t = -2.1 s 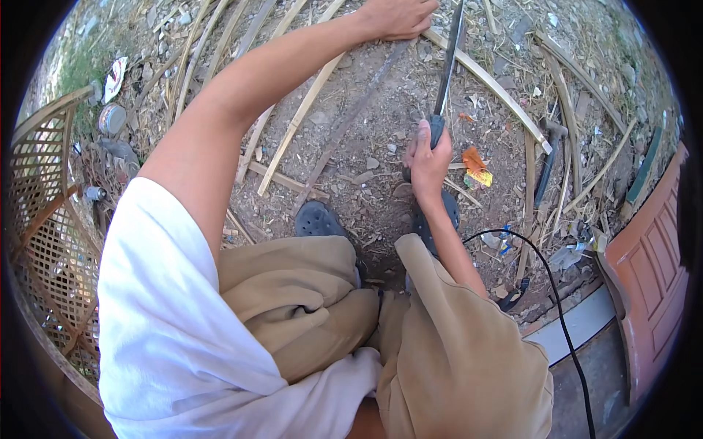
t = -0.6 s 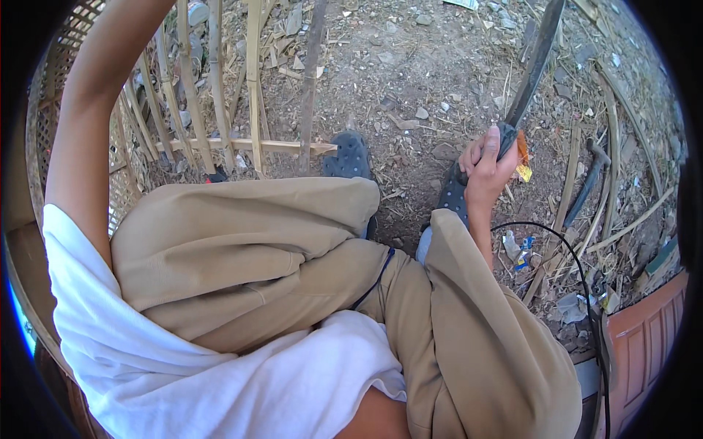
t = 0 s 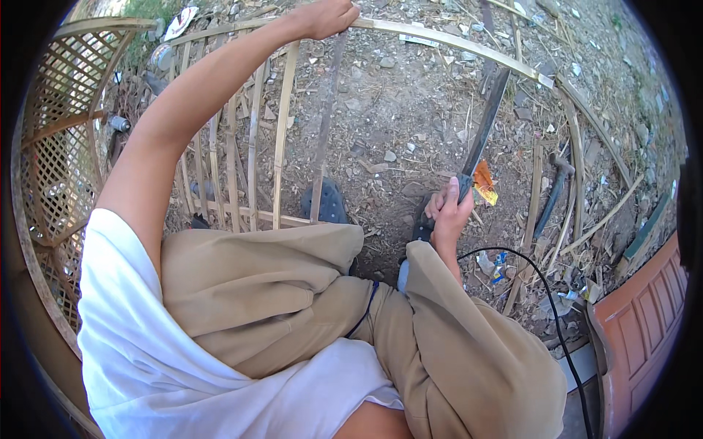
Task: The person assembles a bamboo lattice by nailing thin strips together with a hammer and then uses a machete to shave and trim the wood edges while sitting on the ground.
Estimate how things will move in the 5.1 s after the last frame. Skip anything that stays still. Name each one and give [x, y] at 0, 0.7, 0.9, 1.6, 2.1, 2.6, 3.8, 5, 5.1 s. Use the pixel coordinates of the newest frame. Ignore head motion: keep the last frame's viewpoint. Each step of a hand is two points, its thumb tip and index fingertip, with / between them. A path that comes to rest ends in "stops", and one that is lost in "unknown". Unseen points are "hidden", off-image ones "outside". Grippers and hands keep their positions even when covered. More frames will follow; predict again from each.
machete with dark handle: [478, 145] [484, 152] [490, 150] [489, 159] [482, 143] [469, 35] [411, 64] [413, 59] [418, 57]
bamboo slat lattice panel: [261, 119] [277, 90] [297, 102] [311, 114] [303, 115] stops
left hand: [363, 17]/[355, 14] outside outside [395, 27]/[380, 32] [379, 26]/[365, 36] [387, 18]/[382, 18] [379, 16]/[375, 19] stops
right hand: [459, 182]/[454, 190] [464, 182]/[460, 194] [471, 180]/[465, 192] [467, 192]/[462, 202] [463, 183]/[463, 193] [470, 66]/[478, 87] [406, 101]/[404, 114] [403, 88]/[403, 105] [403, 85]/[403, 102]

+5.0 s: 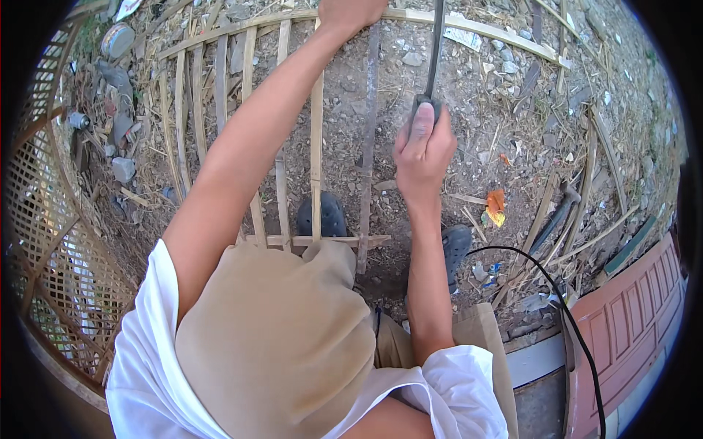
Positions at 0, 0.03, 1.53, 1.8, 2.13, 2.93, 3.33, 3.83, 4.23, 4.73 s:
machete with dark handle: [434, 60] [443, 60] [418, 59] [410, 57] [411, 61] [447, 63] [429, 61] [436, 57] [438, 61] [423, 58]

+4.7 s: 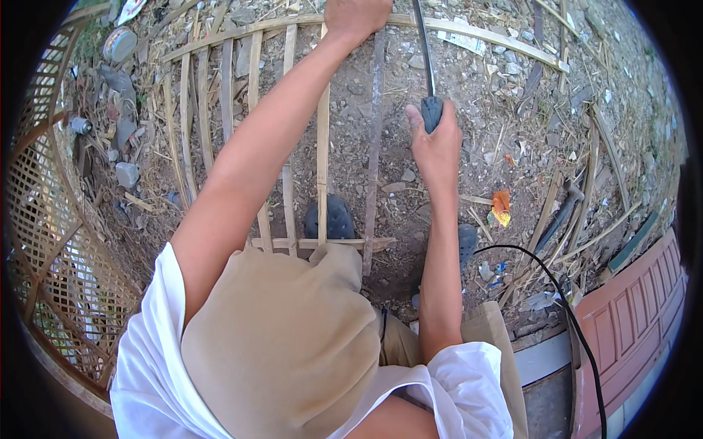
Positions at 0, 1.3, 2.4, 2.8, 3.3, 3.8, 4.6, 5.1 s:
machete with dark handle: [427, 61] [422, 64] [422, 57] [456, 61] [434, 62] [426, 60] [439, 58] [453, 57]
right hand: [415, 105]/[426, 115] [421, 103]/[417, 117] [422, 97]/[420, 112] [433, 96]/[427, 111] [430, 101]/[425, 116] [429, 96]/[425, 113] [428, 92]/[423, 109] [426, 91]/[422, 109]

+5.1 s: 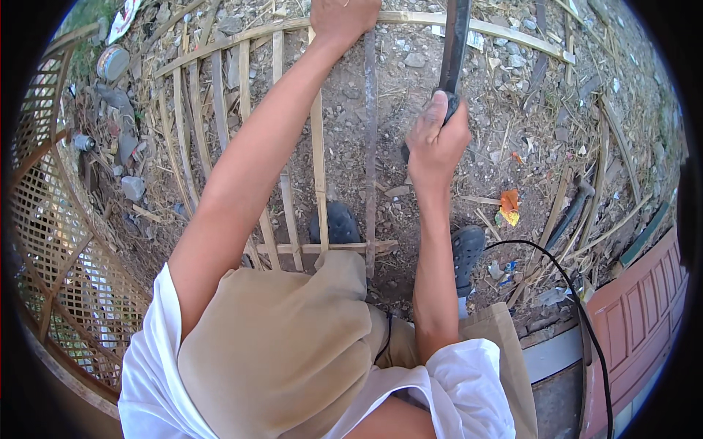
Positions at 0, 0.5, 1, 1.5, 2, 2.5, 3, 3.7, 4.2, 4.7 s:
machete with dark handle: [454, 53] [426, 57] [427, 55] [415, 60] [405, 60] [412, 65] [419, 76] [420, 75] [454, 88] [504, 81]
left hand: outside outside outside outside outside outside outside outside outside [375, 20]/outside
right hand: [426, 91]/[424, 109] [421, 95]/[430, 109] [416, 96]/[428, 108] [404, 100]/[420, 109] [402, 103]/[420, 113] [405, 109]/[424, 121] [409, 119]/[428, 134] [418, 119]/[433, 134] [433, 127]/[438, 146] [490, 125]/[504, 128]

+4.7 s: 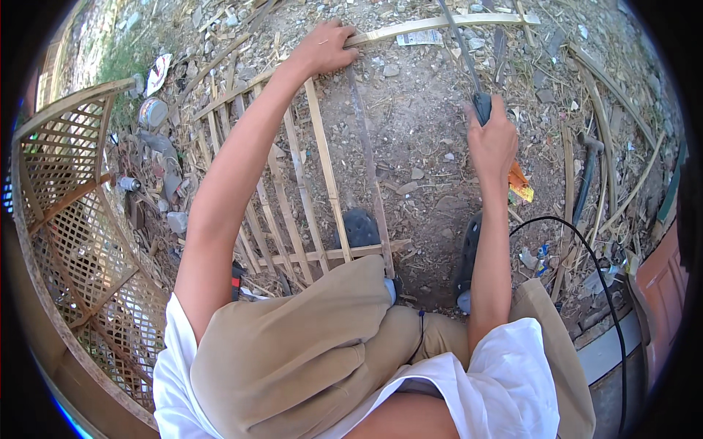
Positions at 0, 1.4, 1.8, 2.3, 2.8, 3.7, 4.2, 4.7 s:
machete with dark handle: [469, 64] [388, 57] [393, 59] [388, 66] [398, 63] [398, 67] [384, 75] [387, 77]
left hand: [355, 49]/[351, 31] [342, 39]/[335, 52] [340, 46]/[335, 59] stops
right hand: [471, 107]/[485, 105] [402, 93]/[408, 108] [402, 95]/[406, 111] [399, 92]/[401, 114] [398, 90]/[399, 112] [402, 98]/[400, 119] [403, 94]/[393, 119] [391, 98]/[388, 120]

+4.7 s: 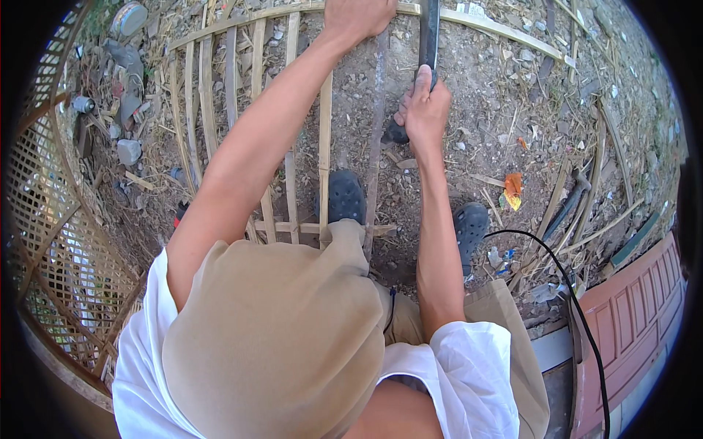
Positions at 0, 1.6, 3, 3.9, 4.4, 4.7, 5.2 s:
machete with dark handle: [428, 46] [421, 40] [655, 158] [496, 140] [494, 137] [502, 133] [493, 130]
bamboo slat lattice panel: [291, 117] [291, 117] [291, 117] [291, 117] [303, 105] [303, 110] [309, 102]
left hand: outside/[372, 8] outside/[374, 7] [430, 5]/outside [331, 142]/[315, 123] [386, 144]/[380, 139] [393, 130]/[386, 126] [383, 138]/[369, 126]
right hand: [425, 69]/[411, 89] [418, 71]/[428, 89] [632, 112]/[638, 136] [489, 189]/[502, 178] [489, 189]/[500, 168] [493, 186]/[500, 180] [483, 184]/[490, 186]

